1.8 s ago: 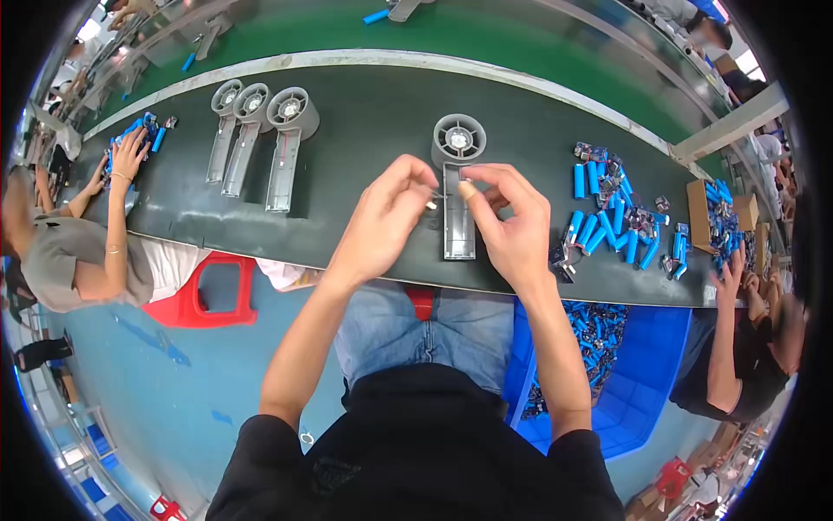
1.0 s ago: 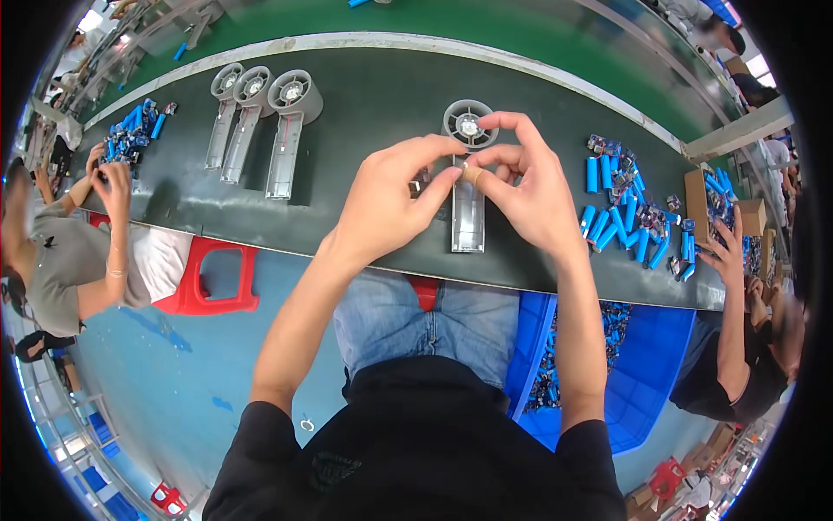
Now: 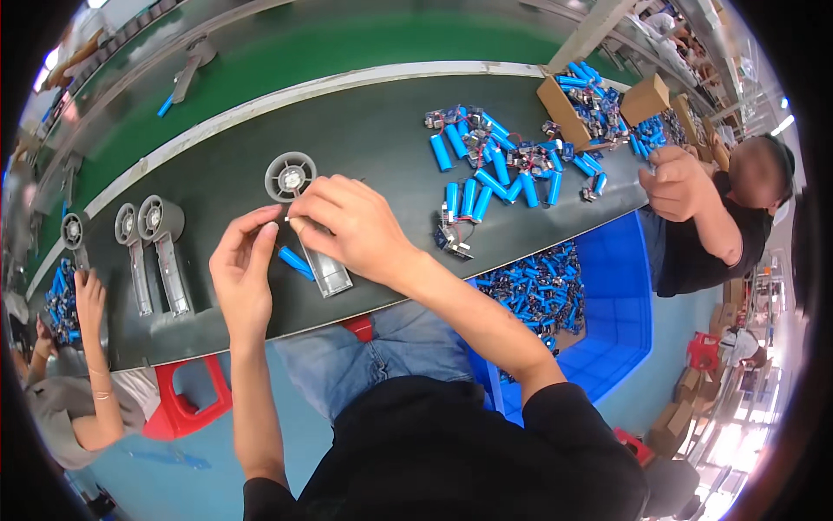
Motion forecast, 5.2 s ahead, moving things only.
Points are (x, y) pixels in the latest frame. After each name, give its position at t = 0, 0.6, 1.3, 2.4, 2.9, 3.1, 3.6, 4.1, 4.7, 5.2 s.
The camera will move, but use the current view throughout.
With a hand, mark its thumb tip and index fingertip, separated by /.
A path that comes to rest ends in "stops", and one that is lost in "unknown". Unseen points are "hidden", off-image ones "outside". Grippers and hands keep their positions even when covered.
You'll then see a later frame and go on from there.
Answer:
small cardboard box of batteries: (584, 108) (584, 108) (584, 112) (172, 197) (69, 269) (52, 257) (21, 296) (37, 351) (35, 336) hidden
left hand: (272, 225)/(277, 212) (464, 57)/(444, 61) (563, 65)/(558, 74) (100, 256)/(124, 225) (57, 329)/(61, 305) (42, 314)/(44, 293) (24, 322)/(24, 308) (40, 375)/(39, 366) (31, 350)/(37, 353) unknown
right hand: (301, 225)/(301, 215) (623, 156)/(613, 151) (631, 133)/(614, 112) (220, 39)/(195, 63) (56, 157)/(50, 192) (42, 166)/(41, 197) (23, 238)/(38, 254) (69, 260)/(81, 275) (58, 255)/(74, 270) unknown

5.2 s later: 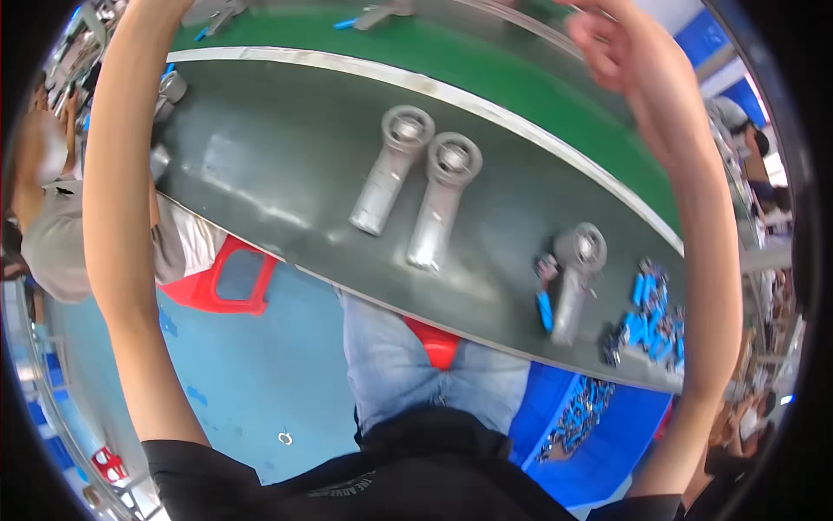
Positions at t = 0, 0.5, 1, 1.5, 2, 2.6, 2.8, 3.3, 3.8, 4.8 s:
grey handheld fan housing: (574, 280) (574, 280) (574, 280) (574, 280) (574, 280) (574, 280) (574, 280) (574, 280) (564, 294) (559, 293)
blue battery with circuit board: (544, 297) (544, 297) (544, 297) (547, 303) (560, 299) (568, 304) (567, 307) (562, 310) (565, 314) (559, 319)
right hand: outside (627, 308)/(621, 301) (562, 282)/(561, 265) (567, 275)/(564, 259) (564, 274)/(570, 265) (560, 278)/(563, 271) (560, 280)/(563, 273) (556, 285)/(559, 275) (555, 287)/(556, 277) (555, 284)/(566, 282)

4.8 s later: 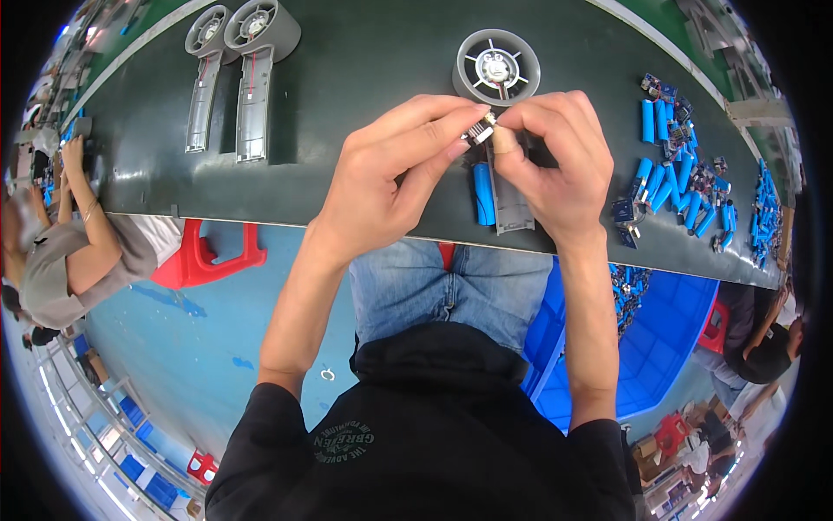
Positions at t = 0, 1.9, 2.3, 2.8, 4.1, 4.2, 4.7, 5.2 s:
grey handheld fan housing: (502, 137) (493, 120) (517, 89) outside outside stops
blue battery with circuit board: (483, 175) (469, 157) (466, 118) outside outside stops
grey handheld fan housing: hidden outside outside outside outside outside (586, 14) (541, 126)
left hand: (456, 143)/(479, 112) (442, 117)/(470, 89) (443, 89)/(474, 59) outside outside outside (588, 35)/outside (534, 103)/(512, 13)
right hand: (503, 127)/(512, 118) (505, 126)/(522, 114) (526, 121)/(531, 117) outside outside outside (552, 84)/(575, 43) (675, 124)/(679, 120)

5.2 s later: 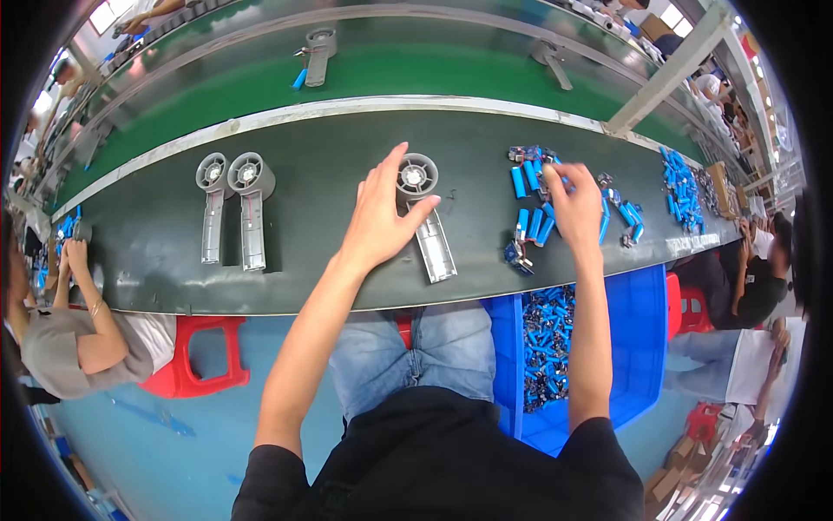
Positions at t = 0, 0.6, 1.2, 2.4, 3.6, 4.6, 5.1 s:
blue battery with circuit board: (549, 176) (547, 157) (378, 236) hidden (382, 246) (388, 241) (389, 241)
left hand: (431, 204)/(405, 145) (437, 203)/(410, 150) (386, 227)/(387, 201) (388, 230)/(391, 219) (394, 252)/(399, 212) (385, 241)/(400, 214) (385, 238)/(401, 212)
right hand: (545, 172)/(550, 166) (544, 151)/(539, 140) (452, 207)/(449, 201) (409, 227)/(405, 217) (413, 221)/(410, 221) (413, 226)/(415, 218) (411, 224)/(415, 216)

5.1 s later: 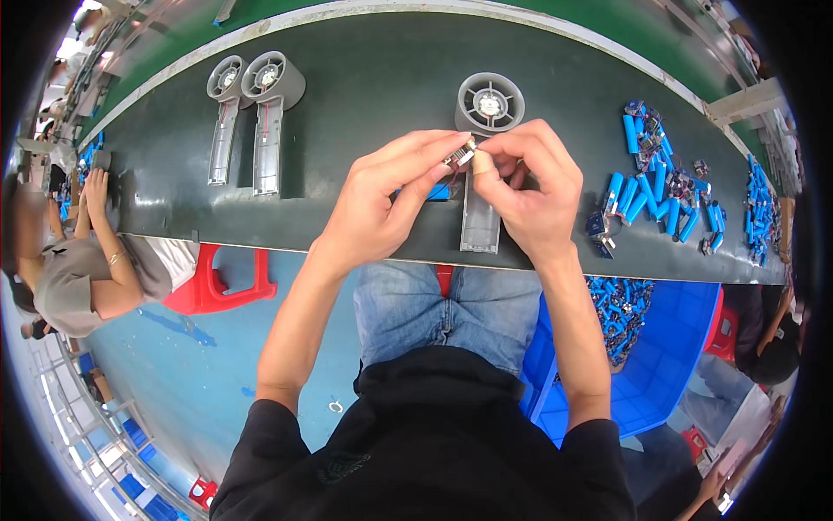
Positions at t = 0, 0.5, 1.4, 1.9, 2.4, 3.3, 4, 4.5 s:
grey handheld fan housing: (485, 163) (485, 163) (485, 163) (576, 55) outside outside stops
blue battery with circuit board: (445, 180) (443, 183) (430, 182) (509, 37) outside stops
grey handheld fan housing: outside outside outside outside outside (489, 144) stops
blue battery with circuit board: hidden hidden hidden hidden hidden (638, 113) (665, 109) (456, 192)
left hand: (440, 170)/(467, 140) (435, 169)/(469, 141) (427, 172)/(450, 134) (498, 51)/(508, 17) outside (455, 171)/(442, 187) (464, 146)/(458, 137) (444, 181)/(455, 122)
right hand: (478, 158)/(485, 148) (477, 158)/(482, 151) (479, 159)/(489, 149) (581, 71)/(582, 88) outside/(566, 3) (630, 110)/(645, 116) (684, 109)/(687, 82) (531, 143)/(518, 124)

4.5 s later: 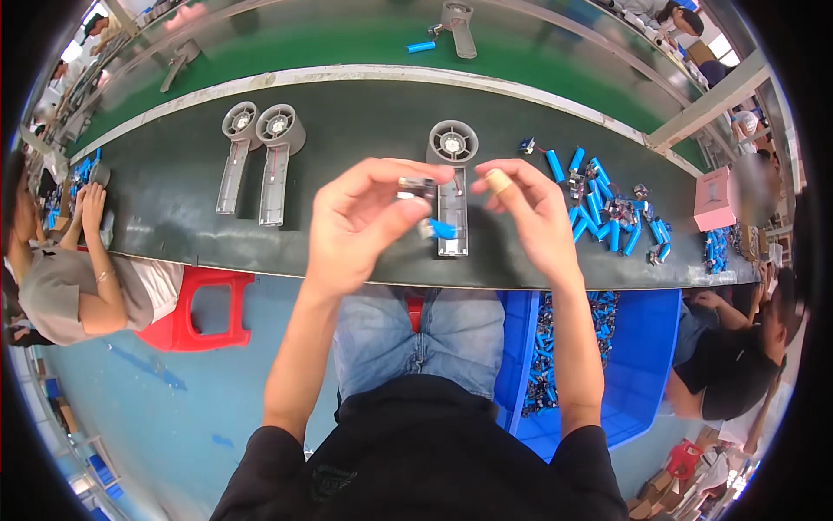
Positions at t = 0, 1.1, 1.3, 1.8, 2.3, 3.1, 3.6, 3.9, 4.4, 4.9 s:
blue battery with circuit board: (429, 215) (406, 179) (418, 179) (417, 226) (418, 230) (417, 235) (415, 229) (413, 234) (409, 237) (409, 219)
left hand: (422, 207)/(429, 167) (431, 179)/(433, 182) (425, 187)/(429, 172) (415, 201)/(432, 174) (416, 203)/(433, 180) (416, 205)/(434, 182) (418, 202)/(434, 179) (415, 204)/(435, 184) (413, 207)/(436, 187) (409, 206)/(416, 163)
right hand: (484, 184)/(474, 172) (447, 188)/(446, 175) (450, 184)/(449, 171) (448, 194)/(445, 184) (446, 195)/(446, 186) (447, 194)/(451, 185) (449, 193)/(454, 185) (452, 193)/(455, 185) (445, 195)/(452, 188) (452, 195)/(462, 175)

